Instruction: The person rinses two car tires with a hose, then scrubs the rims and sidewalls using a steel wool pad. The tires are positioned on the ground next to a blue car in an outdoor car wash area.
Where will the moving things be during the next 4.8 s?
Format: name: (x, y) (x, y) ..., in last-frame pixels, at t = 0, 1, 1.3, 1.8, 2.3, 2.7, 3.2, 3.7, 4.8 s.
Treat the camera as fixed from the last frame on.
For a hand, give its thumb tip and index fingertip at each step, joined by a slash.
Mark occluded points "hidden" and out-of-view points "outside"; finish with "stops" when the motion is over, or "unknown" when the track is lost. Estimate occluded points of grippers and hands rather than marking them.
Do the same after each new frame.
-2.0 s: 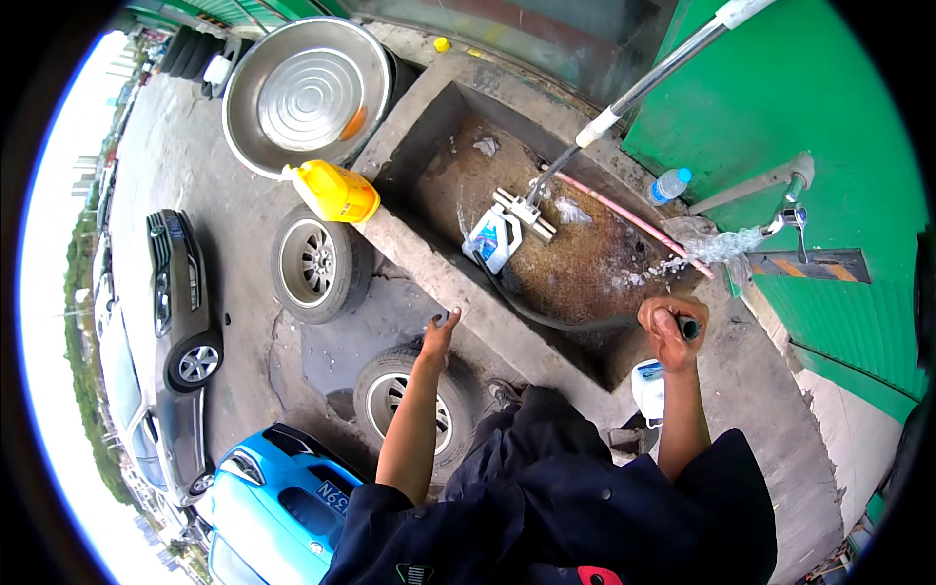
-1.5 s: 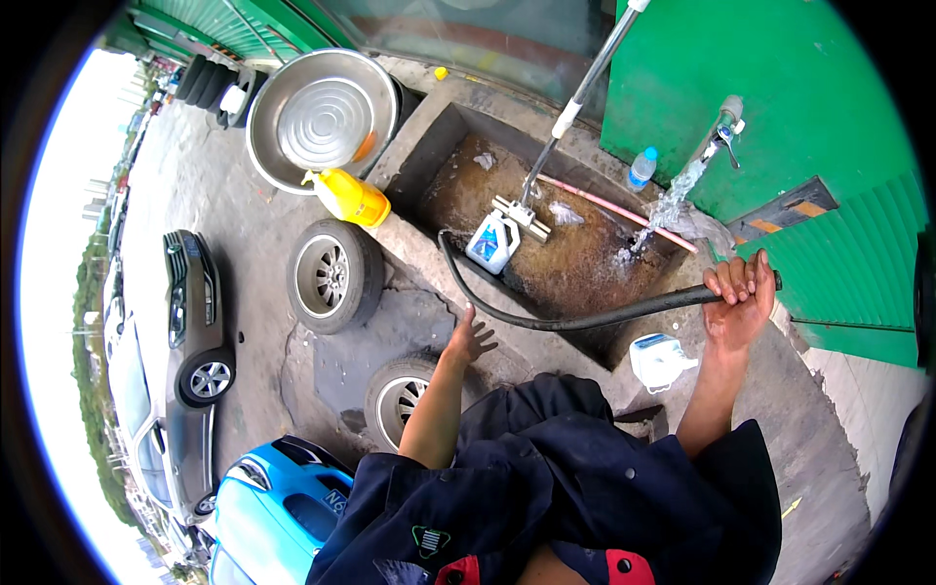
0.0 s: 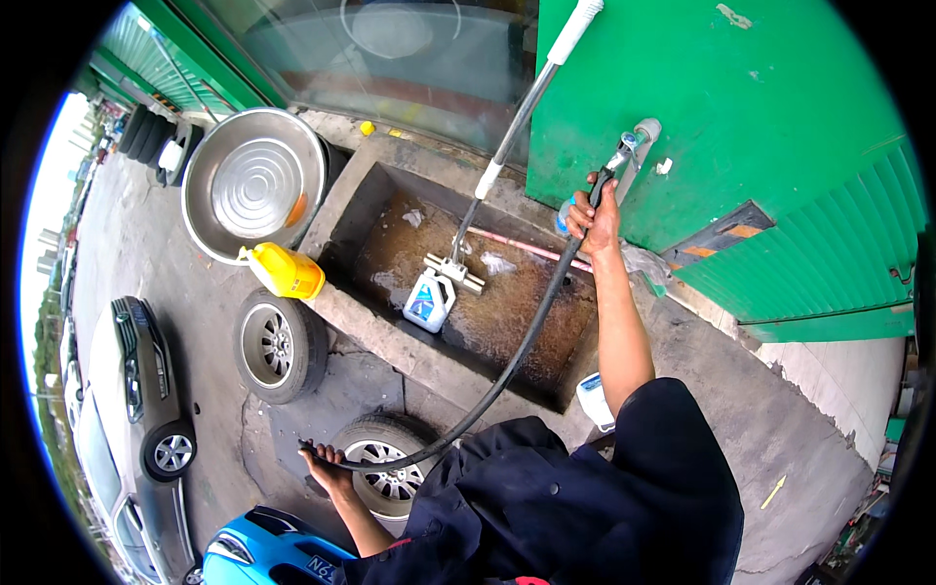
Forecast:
black rubber hose: (505, 380) (470, 411) (448, 399) (445, 395) (452, 405) (451, 409) (450, 399) (454, 404) (506, 413)
left hand: (296, 449)/(308, 442) (350, 475)/(358, 469) (313, 460)/(322, 452) (283, 411)/(295, 410) (303, 418)/(313, 422) (297, 425)/(309, 426) (301, 432)/(310, 431) (348, 481)/(351, 480) (447, 502)/(446, 501)
right hand: (618, 180)/(587, 181) (665, 135)/(625, 130) (670, 163)/(623, 156) (661, 176)/(617, 165) (658, 180)/(615, 168) (657, 182)/(615, 168) (659, 182)/(617, 168) (645, 183)/(605, 168) (648, 160)/(612, 161)

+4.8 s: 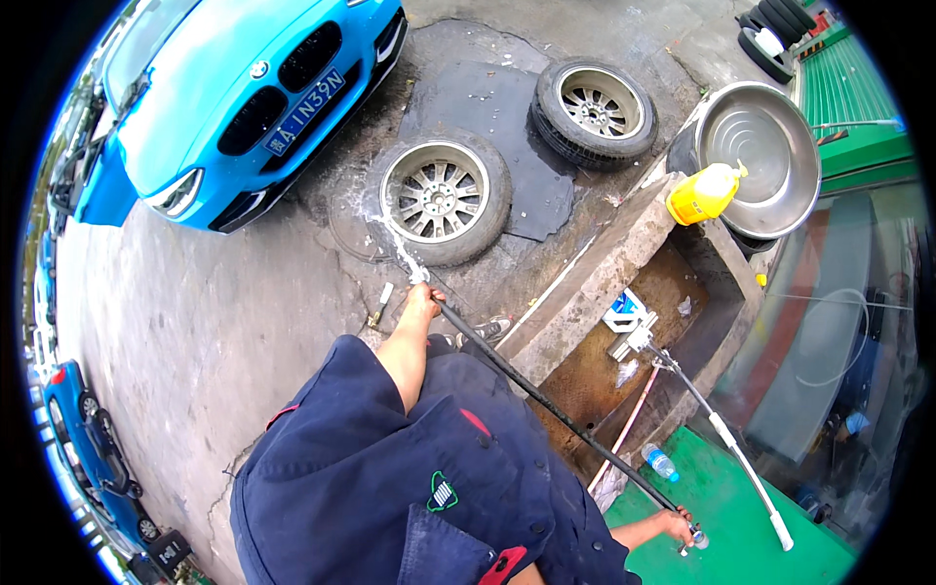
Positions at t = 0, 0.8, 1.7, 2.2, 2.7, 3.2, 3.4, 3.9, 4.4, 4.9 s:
black rubber hose: (548, 405) (560, 392) (543, 422) (553, 456) (493, 449) (517, 383) (520, 382) (523, 427) (602, 413) (602, 413)
steel wool pad: hidden hidden hidden hidden hidden hidden hidden (649, 377) (676, 557) (720, 449)
left hand: (424, 285)/(428, 286) (446, 235)/(454, 242) (504, 258)/(490, 275) (635, 369)/(619, 360) (594, 363)/(581, 371) (595, 315)/(594, 321) (599, 310)/(597, 316) (647, 367)/(638, 369) (673, 328)/(671, 323) (691, 219)/(682, 228)
right hand: (692, 547)/(697, 521) (689, 548)/(697, 524) (689, 542)/(695, 518) (669, 478)/(680, 494) (615, 373)/(607, 371) (568, 327)/(570, 334) (563, 318)/(557, 318) (648, 374)/(646, 370) (678, 550)/(671, 564) (725, 432)/(710, 448)

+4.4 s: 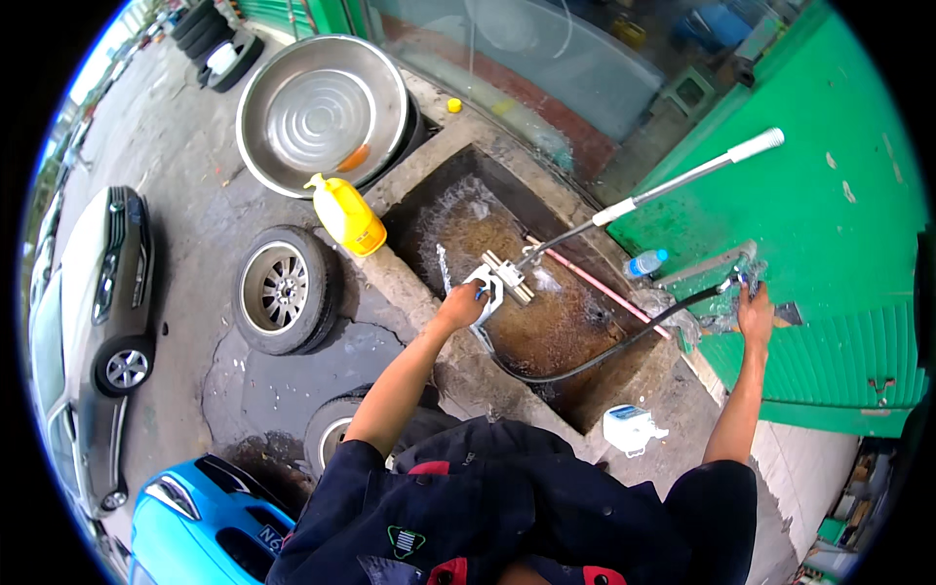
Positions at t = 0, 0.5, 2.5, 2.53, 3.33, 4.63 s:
steel wool pad: (750, 281) (634, 226) (322, 218) (320, 218) (261, 271) (377, 419)
left hand: (488, 293)/(483, 288) (369, 261)/(380, 266) (326, 224)/(320, 210) (326, 224)/(321, 210) (266, 276)/(259, 282) (403, 494)/(406, 512)
right hand: (743, 283)/(758, 282) (614, 222)/(631, 232) (335, 199)/(337, 203) (335, 199)/(338, 203) (253, 253)/(254, 265) (392, 425)/(390, 419)

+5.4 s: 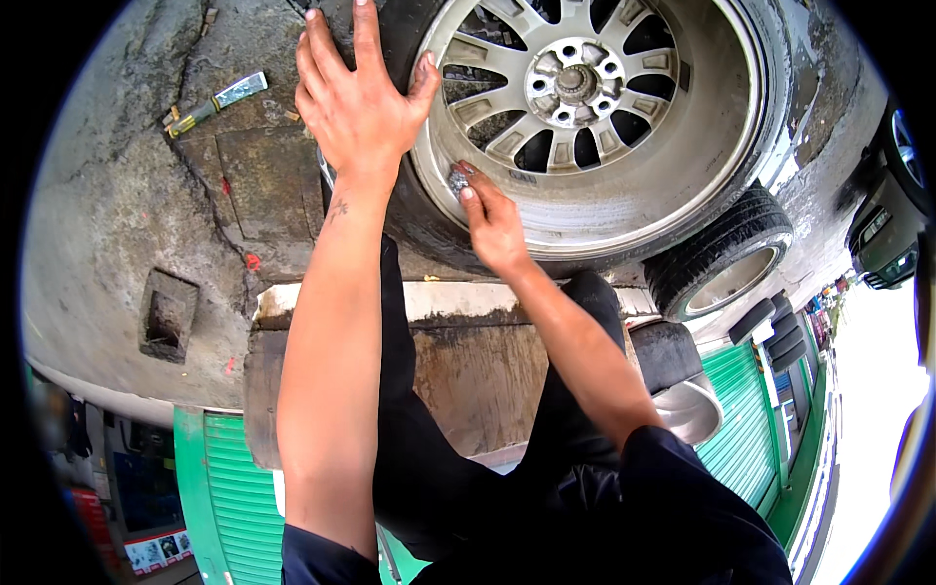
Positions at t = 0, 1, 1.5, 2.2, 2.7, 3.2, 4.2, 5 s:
steel wool pad: (461, 180) (456, 139) (583, 174) (693, 136) (702, 117) (596, 200) (629, 169) (565, 167)
left hand: (430, 46)/outside (427, 44)/outside (440, 50)/outside (438, 50)/outside (433, 43)/outside (427, 35)/outside (422, 36)/outside (419, 28)/outside
right hand: (509, 196)/(506, 184) (490, 163)/(492, 149) (537, 170)/(536, 155) (680, 175)/(672, 154) (684, 158)/(678, 133) (594, 197)/(594, 181) (603, 180)/(602, 155) (547, 175)/(544, 160)

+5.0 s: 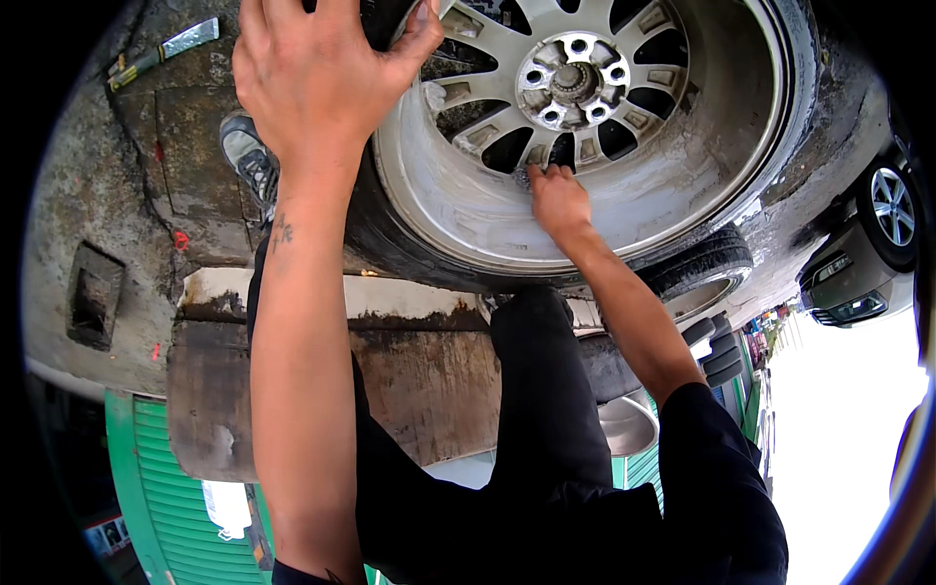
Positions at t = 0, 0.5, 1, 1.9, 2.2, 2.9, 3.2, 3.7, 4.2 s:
steel wool pad: (535, 177) (489, 161) (517, 173) (492, 179) (498, 179) (459, 161) (456, 169) (460, 172) (470, 170)
left hand: outside outside outside (425, 2)/outside (411, 13)/outside (406, 12)/outside (406, 13)/outside (423, 12)/outside (422, 14)/outside
right hand: (515, 183)/(513, 166) (490, 167)/(495, 166) (494, 171)/(499, 167) (495, 186)/(490, 173) (496, 184)/(486, 172) (472, 177)/(464, 164) (475, 180)/(468, 170) (486, 180)/(473, 169) (489, 182)/(483, 174)

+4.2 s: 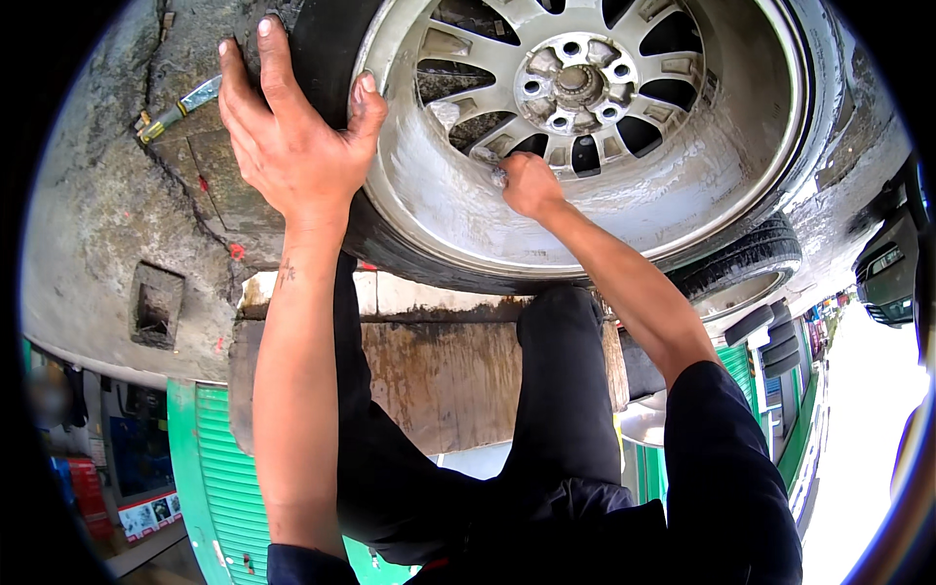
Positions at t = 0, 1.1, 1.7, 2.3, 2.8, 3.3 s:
steel wool pad: (500, 174) (505, 122) (499, 131) (577, 148) (492, 122) (537, 144)
left hand: (385, 69)/(287, 14) (421, 38)/outside outside (411, 1)/outside stops
right hand: (519, 186)/(514, 177) (502, 135)/(495, 121) (508, 151)/(504, 140) (565, 159)/(557, 143) (506, 137)/(497, 125) (538, 150)/(531, 138)

